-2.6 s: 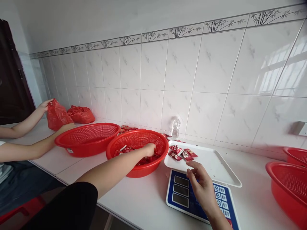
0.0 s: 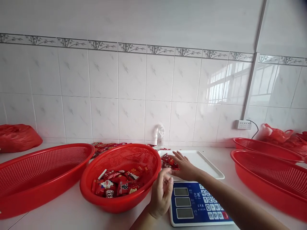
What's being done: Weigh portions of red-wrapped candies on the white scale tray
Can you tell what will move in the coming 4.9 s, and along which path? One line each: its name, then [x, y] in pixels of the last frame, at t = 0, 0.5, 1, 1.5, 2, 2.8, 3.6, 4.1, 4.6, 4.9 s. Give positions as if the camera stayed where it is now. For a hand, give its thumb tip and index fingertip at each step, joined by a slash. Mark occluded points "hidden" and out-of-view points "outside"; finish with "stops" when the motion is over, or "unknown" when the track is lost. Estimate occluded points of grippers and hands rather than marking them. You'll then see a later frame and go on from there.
small orange-red candy packet: [175, 168] [172, 165] [178, 151] hidden hidden hidden hidden hidden hidden hidden
handful of red-wrapped candies: [169, 162] [169, 162] [169, 162] [169, 162] [169, 162] [172, 162] [176, 170] [172, 161] [165, 159] [167, 160]
left hand: [171, 179]/[171, 170] [171, 181]/[172, 171] [171, 180]/[172, 171] [173, 180]/[174, 171] [173, 180]/[175, 172] [174, 180]/[176, 172] [175, 181]/[176, 173] stops
right hand: [169, 172]/[167, 155] [169, 163]/[169, 163] [176, 149]/[178, 152] [241, 152]/[245, 157] unknown

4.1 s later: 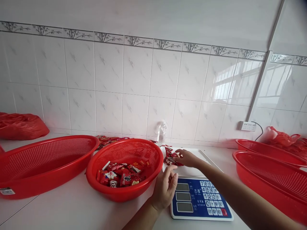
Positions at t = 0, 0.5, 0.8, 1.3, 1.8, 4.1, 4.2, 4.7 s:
handful of red-wrapped candies: [174, 157] [166, 155] [169, 156] [196, 144] hidden hidden hidden hidden
red and yellow snack packet: hidden hidden hidden hidden hidden hidden [145, 165] [149, 154]
left hand: [177, 175]/[179, 169] [177, 176]/[180, 169] [177, 176]/[180, 170] [173, 171]/[174, 165] [174, 170]/[174, 163] unknown
right hand: [175, 157]/[175, 152] [164, 160]/[162, 154] [167, 160]/[165, 156] [187, 149]/[184, 147] [246, 154]/[246, 151] [201, 174]/[196, 173] stops

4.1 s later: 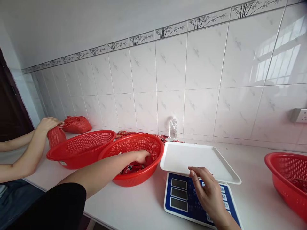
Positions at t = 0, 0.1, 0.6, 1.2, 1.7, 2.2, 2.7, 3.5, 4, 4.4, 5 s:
red and yellow snack packet: hidden [146, 157] [147, 148] [177, 152] stops
narrow orange-red candy packet: hidden hidden hidden [172, 141] [178, 161] [177, 164] stops
red candy packet with white print: hidden hidden hidden hidden hidden hidden [134, 165] [141, 157] [141, 149] [159, 146] [177, 154]

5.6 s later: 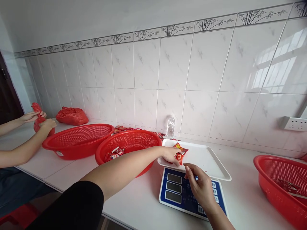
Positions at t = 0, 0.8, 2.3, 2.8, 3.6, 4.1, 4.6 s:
left hand: [181, 169]/[182, 156] [186, 164]/[183, 153] [139, 168]/[141, 159] [137, 162]/[138, 162] unknown

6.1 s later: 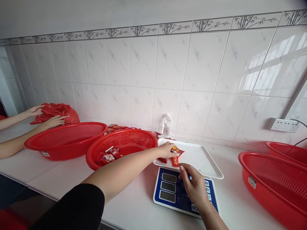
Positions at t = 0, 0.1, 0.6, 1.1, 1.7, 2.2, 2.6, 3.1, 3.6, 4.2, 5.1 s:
small dark red candy packet: [172, 150] [172, 150] [168, 150] [164, 150] stops
red candy packet with round logo: hidden hidden hidden hidden hidden hidden hidden [139, 150] [144, 139] [171, 146] [175, 160]
left hand: [180, 156]/[176, 149] [180, 156]/[176, 148] [178, 148]/[174, 139] unknown
right hand: [182, 168]/[177, 169] [182, 168]/[177, 169] [182, 168]/[177, 168] [181, 171]/[178, 171] [181, 171]/[179, 172] [181, 171]/[179, 172] [186, 186]/[173, 177] [185, 180]/[172, 172] [185, 179]/[172, 169] [184, 178]/[172, 170] [182, 158]/[183, 154]

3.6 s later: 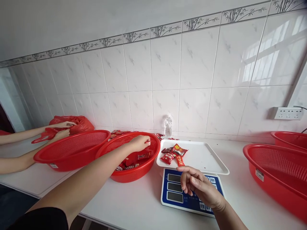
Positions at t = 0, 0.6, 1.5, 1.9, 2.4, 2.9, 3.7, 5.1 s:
narrow orange-red candy packet: [180, 161] [180, 161] [180, 161] [180, 161] [180, 161] [180, 161] [180, 161] [177, 148]
red candy packet with white print: [167, 158] [167, 158] [167, 158] [167, 158] [167, 158] [165, 154] [184, 134] hidden
small dark red candy packet: [167, 151] [167, 151] [167, 151] hidden hidden hidden [183, 128] hidden
red candy packet with round logo: [147, 142] [174, 146] [179, 160] [178, 151] [168, 151] [164, 153] [182, 127] hidden
left hand: [150, 144]/[149, 145] [177, 146]/[177, 143] [163, 157]/[162, 149] [162, 157]/[161, 149] [160, 157]/[158, 147] [159, 156]/[158, 146] [162, 155]/[162, 146] [165, 154]/[166, 147]
right hand: [189, 178]/[177, 170] [189, 177]/[176, 170] [185, 157]/[186, 153] [184, 149]/[182, 146] [182, 144]/[181, 139] [163, 159]/[164, 146] [185, 130]/[187, 128] [174, 150]/[175, 146]

